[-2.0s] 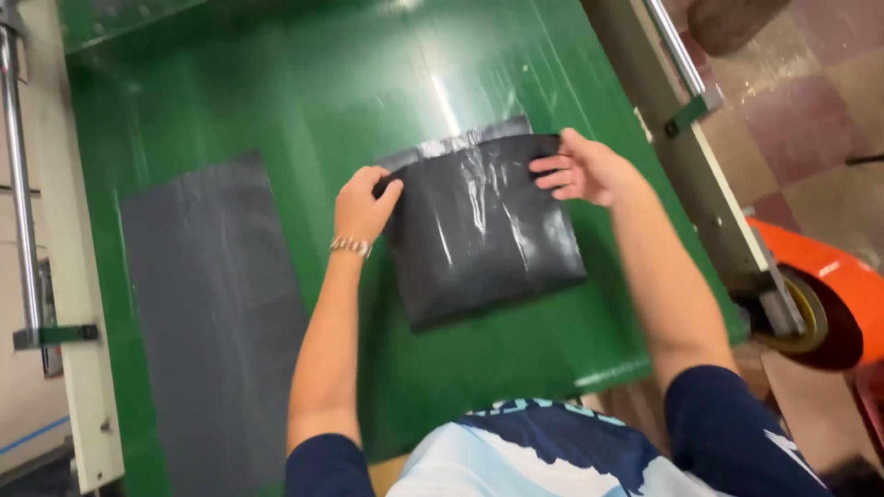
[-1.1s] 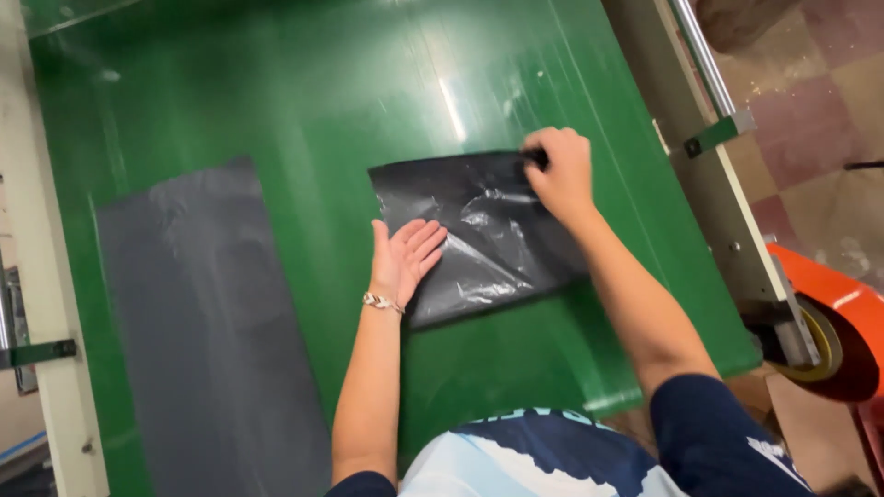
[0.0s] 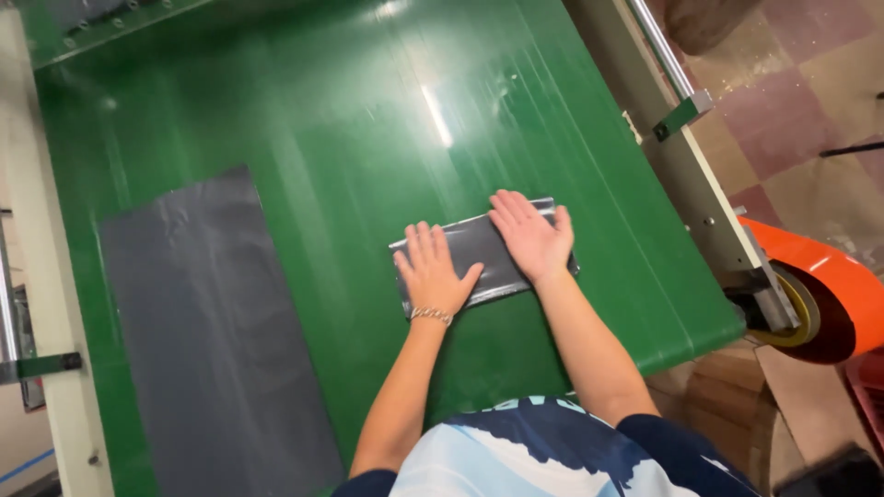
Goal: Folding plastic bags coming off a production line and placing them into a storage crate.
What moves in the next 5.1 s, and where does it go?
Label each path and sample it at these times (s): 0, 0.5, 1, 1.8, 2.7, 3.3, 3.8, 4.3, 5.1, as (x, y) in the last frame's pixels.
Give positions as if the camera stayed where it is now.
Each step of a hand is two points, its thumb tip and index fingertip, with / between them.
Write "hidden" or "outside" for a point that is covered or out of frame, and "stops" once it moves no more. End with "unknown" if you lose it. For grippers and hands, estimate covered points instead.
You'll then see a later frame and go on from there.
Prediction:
dark gray plastic bag: (483, 257) (488, 256) (512, 265) (500, 261) stops
dark gray plastic bag: (221, 345) (221, 345) (221, 345) (221, 345) (198, 352) (269, 342) (274, 337) (253, 366) (261, 367)
left hand: (481, 269)/(437, 229) (458, 311)/(448, 317) (478, 255)/(467, 258) (346, 482)/(309, 464) outside (120, 343)/(122, 333) (143, 338)/(131, 338) (99, 398)/(149, 376) (203, 429)/(157, 386)
right hand: (561, 207)/(516, 192) (477, 333)/(456, 297) (542, 277)/(534, 277) (381, 473)/(336, 458) (269, 485)/(267, 481) (249, 290)/(253, 276) (260, 269)/(272, 250) (268, 385)/(248, 389) (231, 371)/(229, 333)

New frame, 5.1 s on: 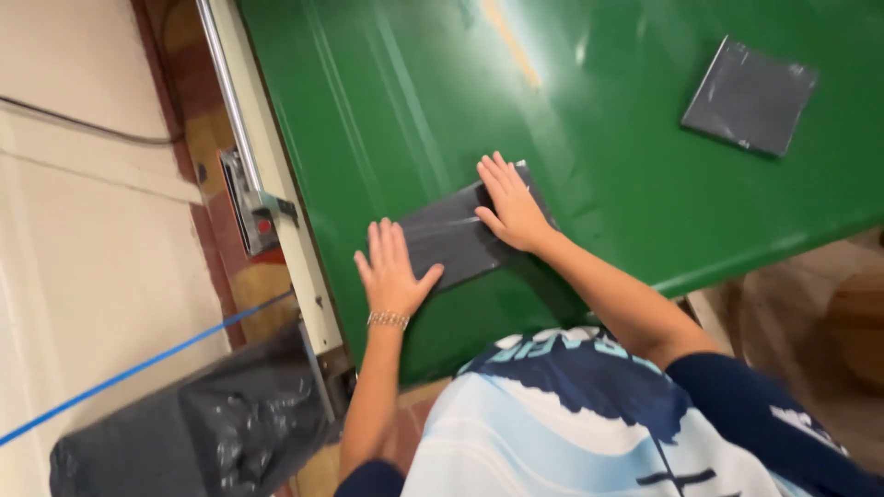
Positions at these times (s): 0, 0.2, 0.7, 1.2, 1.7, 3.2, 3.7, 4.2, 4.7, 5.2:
dark gray plastic bag: (459, 235) (458, 239) (492, 256) (509, 225) (604, 208) (833, 120) (881, 359) outside outside outside
left hand: (441, 269)/(396, 227) (425, 307)/(412, 285) (458, 230)/(475, 254) (484, 212)/(470, 206) (582, 198)/(577, 200) (824, 119)/(827, 102) (869, 327)/(855, 275) outside outside outside
right hand: (475, 207)/(478, 165) (478, 236)/(463, 203) (506, 302)/(492, 281) (532, 232)/(519, 231) (615, 235)/(626, 196) (844, 129)/(852, 69) outside outside outside outside

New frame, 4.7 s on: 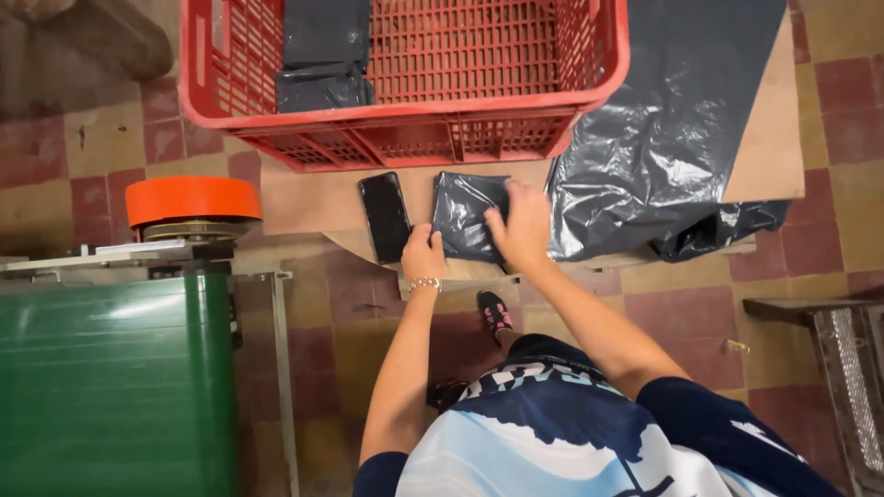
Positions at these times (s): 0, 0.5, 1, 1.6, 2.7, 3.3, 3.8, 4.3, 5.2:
left hand: (437, 232)/(431, 228) (438, 241)/(431, 238) (437, 253)/(426, 249) (346, 451)/(353, 446) outside outside outside outside outside
right hand: (487, 209)/(505, 181) (432, 236)/(429, 193) (432, 236)/(426, 195) (387, 241)/(382, 223) (148, 487)/(137, 479) (119, 409)/(120, 368) (149, 404)/(151, 366) (79, 449)/(57, 403) outside/(10, 425)

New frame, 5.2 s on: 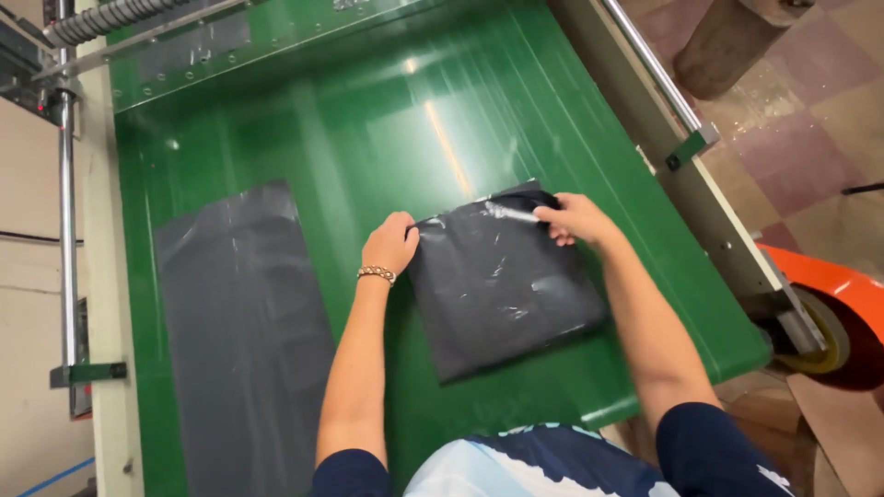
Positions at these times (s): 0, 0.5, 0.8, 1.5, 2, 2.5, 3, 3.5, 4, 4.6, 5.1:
dark gray plastic bag: (500, 283) (492, 277) (487, 290) (505, 319) (514, 311) (534, 320) (556, 304) (547, 308) stops
dark gray plastic bag: (249, 352) (249, 352) (249, 352) (249, 352) (249, 352) (249, 352) (249, 352) (249, 352) (217, 363) (195, 377) (183, 441)
left hand: (415, 231)/(412, 228) (436, 251)/(427, 242) (394, 274)/(434, 275) (467, 319)/(445, 292) (495, 343)/(458, 294) (514, 385)/(506, 383) (522, 290)/(507, 290) (466, 362)/(444, 348) (340, 480)/(307, 463) outside/(221, 483) outside
right hand: (535, 211)/(543, 212) (526, 201)/(530, 185) (532, 224)/(532, 218) (541, 316)/(545, 293) (539, 290)/(564, 242) (510, 392)/(500, 372) (580, 323)/(571, 315) (502, 390)/(500, 365) (329, 440)/(314, 415) (295, 458)/(263, 479) outside/(313, 496)

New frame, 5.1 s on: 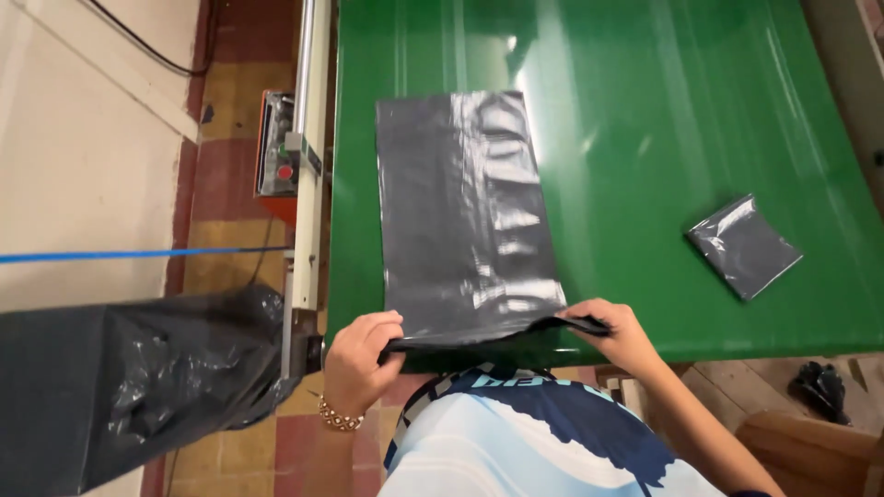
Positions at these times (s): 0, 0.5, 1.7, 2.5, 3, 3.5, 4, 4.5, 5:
dark gray plastic bag: (467, 228) (465, 222) (457, 246) (459, 246) (474, 273) (482, 254) (629, 248) (730, 234) (735, 244)
left hand: (395, 343)/(400, 336) (386, 162)/(385, 154) (381, 242)/(365, 227) (435, 302)/(418, 260) (458, 241)/(463, 268) (471, 235)/(457, 226) (640, 231)/(641, 221) (753, 195)/(739, 183) (755, 213)/(755, 201)
right hand: (569, 328)/(563, 317) (516, 158)/(520, 148) (538, 267)/(542, 255) (501, 242)/(519, 195) (494, 308)/(486, 293) (506, 281)/(503, 276) (669, 273)/(674, 257) (795, 249)/(818, 234) (803, 258)/(853, 235)

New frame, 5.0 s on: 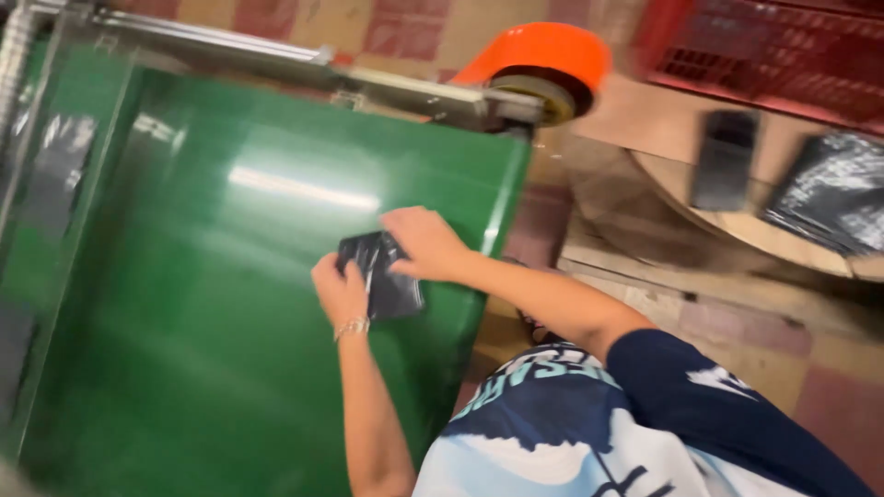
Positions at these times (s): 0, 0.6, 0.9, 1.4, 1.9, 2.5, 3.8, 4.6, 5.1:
dark gray plastic bag: (383, 275) (549, 373) (660, 325) (837, 196) (822, 191) (870, 183) (849, 185) stops
left hand: (350, 265)/(340, 258) (566, 384)/(559, 365) (640, 351)/(613, 320) (774, 210)/(766, 203) (789, 195)/(781, 191) (809, 196)/(803, 161) (782, 274)/(748, 248) outside/(547, 489) outside/(523, 486)
right hand: (389, 270)/(380, 222) (574, 389)/(564, 351) (734, 340)/(750, 317) outside outside (872, 168)/outside (814, 289)/(816, 293) (535, 417)/(534, 415) (513, 331)/(504, 315)

